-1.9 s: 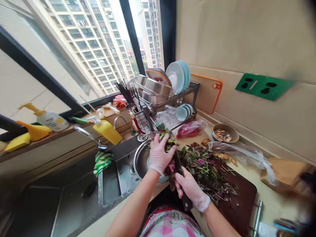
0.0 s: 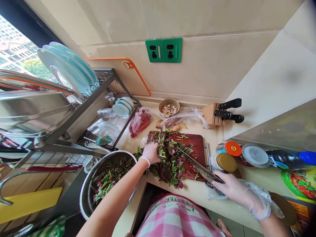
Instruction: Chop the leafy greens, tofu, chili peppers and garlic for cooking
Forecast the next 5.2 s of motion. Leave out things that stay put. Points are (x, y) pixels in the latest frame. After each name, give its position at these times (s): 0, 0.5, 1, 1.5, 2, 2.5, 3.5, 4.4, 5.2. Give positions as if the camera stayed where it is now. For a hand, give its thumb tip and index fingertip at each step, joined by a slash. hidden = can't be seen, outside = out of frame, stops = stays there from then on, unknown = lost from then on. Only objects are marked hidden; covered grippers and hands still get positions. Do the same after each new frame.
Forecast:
steel cleaver with black handle: (198, 167) (193, 167) (187, 170) (178, 158) (172, 156) (174, 153) (180, 156) (169, 152) (165, 157)
left hand: (160, 160)/(158, 146) (161, 159)/(158, 147) (162, 158)/(159, 148) (171, 160)/(161, 146) (167, 159)/(159, 149) (167, 159)/(159, 148) (164, 162)/(158, 143) (164, 163)/(157, 154) (153, 161)/(155, 158)
right hand: (213, 180)/(209, 176) (208, 181)/(205, 178) (200, 186)/(199, 182) (189, 175)/(188, 169) (183, 170)/(183, 166) (180, 163)/(182, 163) (189, 171)/(189, 168) (176, 162)/(177, 162) (175, 166)/(175, 167)

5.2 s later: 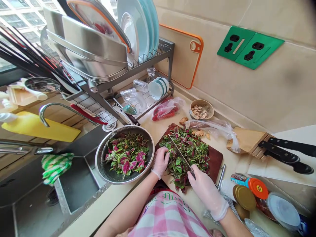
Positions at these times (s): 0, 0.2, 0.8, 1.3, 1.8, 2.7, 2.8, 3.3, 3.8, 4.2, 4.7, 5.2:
steel cleaver with black handle: (182, 157) (180, 154) (181, 152) (171, 151) (168, 152) (184, 152) (197, 151) (222, 171) (220, 173) (224, 180) (218, 173) (217, 172)
left hand: (168, 153)/(169, 152) (167, 155)/(171, 153) (163, 164)/(162, 160) (164, 160)/(166, 162) (165, 162)/(166, 165) (166, 162)/(167, 164) (167, 159)/(168, 161) (171, 150)/(174, 144) (176, 155)/(176, 155) (202, 180)/(200, 181) (205, 182)/(201, 183) (202, 161)/(199, 140)
right hand: (191, 172)/(190, 172) (188, 168)/(187, 169) (189, 168)/(189, 167) (180, 165)/(181, 166) (179, 164)/(178, 164) (188, 167)/(186, 168) (200, 172)/(198, 172) (220, 185)/(218, 188) (222, 193)/(218, 192) (225, 201)/(219, 197) (216, 189)/(212, 187) (213, 186)/(209, 186)

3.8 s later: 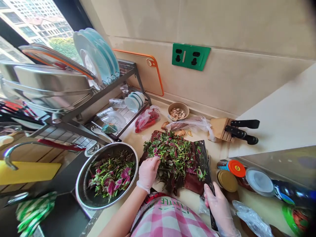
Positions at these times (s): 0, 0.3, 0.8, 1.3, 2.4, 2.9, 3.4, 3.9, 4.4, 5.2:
steel cleaver with black handle: (203, 165) (208, 171) (203, 165) (202, 165) (207, 161) (149, 167) (135, 160) (199, 153) (194, 155) (195, 158)
chopped green and purple leafy greens: (171, 157) (171, 157) (171, 157) (172, 159) (191, 148) (138, 145) (120, 169) (167, 163) stops
left hand: (160, 160)/(161, 160) (190, 177)/(190, 179) (192, 177)/(189, 180) (186, 158)/(180, 140) (205, 154)/(201, 141) (134, 155)/(128, 143) (121, 167)/(118, 160) (135, 164)/(136, 155) (174, 138)/(176, 135) (177, 132)/(175, 134)
right hand: (205, 184)/(206, 183) (210, 191)/(208, 188) (203, 182)/(201, 181) (200, 180)/(198, 180) (205, 179)/(208, 186) (146, 179)/(148, 178) (143, 179)/(143, 179) (201, 169)/(201, 166) (201, 172)/(199, 168) (202, 174)/(199, 172)

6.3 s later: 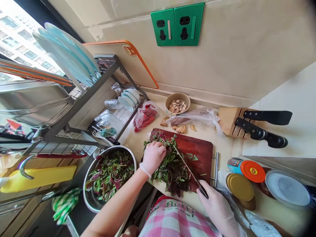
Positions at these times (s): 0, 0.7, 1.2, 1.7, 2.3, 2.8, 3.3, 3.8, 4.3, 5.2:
steel cleaver with black handle: (188, 169) (203, 199) (176, 172) (185, 179) (115, 178) (179, 141) (176, 159) (183, 171) (177, 176) (108, 180)
chopped green and purple leafy greens: (169, 165) (162, 157) (164, 156) (180, 146) (108, 173) (115, 176) (109, 177) (109, 177) (109, 177) (108, 175)
left hand: (165, 149)/(165, 151) (176, 180)/(185, 173) (174, 161)/(172, 143) (182, 158)/(178, 141) (109, 172)/(106, 162) (122, 173)/(111, 157) (139, 155)/(143, 142) (151, 153)/(154, 151) (171, 167)/(167, 153) (105, 167)/(106, 159)
right hand: (200, 189)/(199, 182) (201, 221)/(201, 232) (172, 183)/(174, 185) (178, 185)/(182, 191) (118, 196)/(123, 194) (186, 158)/(187, 153) (189, 175)/(188, 167) (191, 195)/(194, 187) (176, 196)/(180, 199) (106, 198)/(117, 194)

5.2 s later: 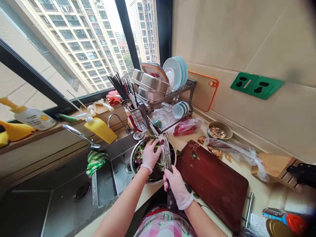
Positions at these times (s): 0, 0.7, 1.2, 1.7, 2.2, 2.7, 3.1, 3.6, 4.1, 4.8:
steel cleaver with black handle: (166, 157) (200, 159) (219, 196) (219, 212) (222, 204) (228, 204) (228, 206) (206, 175) (163, 155) (159, 155)
left hand: (160, 147)/(159, 142) (173, 155)/(173, 139) (190, 161)/(187, 157) (195, 172)/(199, 167) (165, 147)/(167, 146) (193, 199)/(189, 189) (201, 208)/(197, 201) (177, 172)/(179, 173) (154, 173)/(160, 158) (139, 161)/(149, 147)
right hand: (165, 169)/(167, 172) (214, 175)/(210, 169) (231, 228)/(226, 218) outside/(223, 235) (226, 231)/(223, 226) (231, 232)/(229, 229) (234, 234)/(231, 234) (212, 200)/(213, 203) (165, 174)/(168, 170) (165, 185)/(162, 175)

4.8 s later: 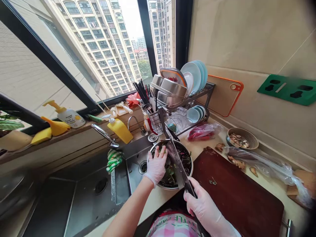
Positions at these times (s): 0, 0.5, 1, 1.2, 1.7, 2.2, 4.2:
steel cleaver with black handle: (178, 161) (174, 160) (227, 188) (252, 202) (257, 206) (257, 206) hidden
left hand: (156, 165)/(166, 152) (182, 190)/(190, 174) (167, 160)/(170, 153) (165, 157)/(168, 153) (169, 168)/(175, 156) (157, 159)/(163, 148) outside/(148, 234)
right hand: (186, 195)/(182, 183) (195, 193)/(188, 186) unknown

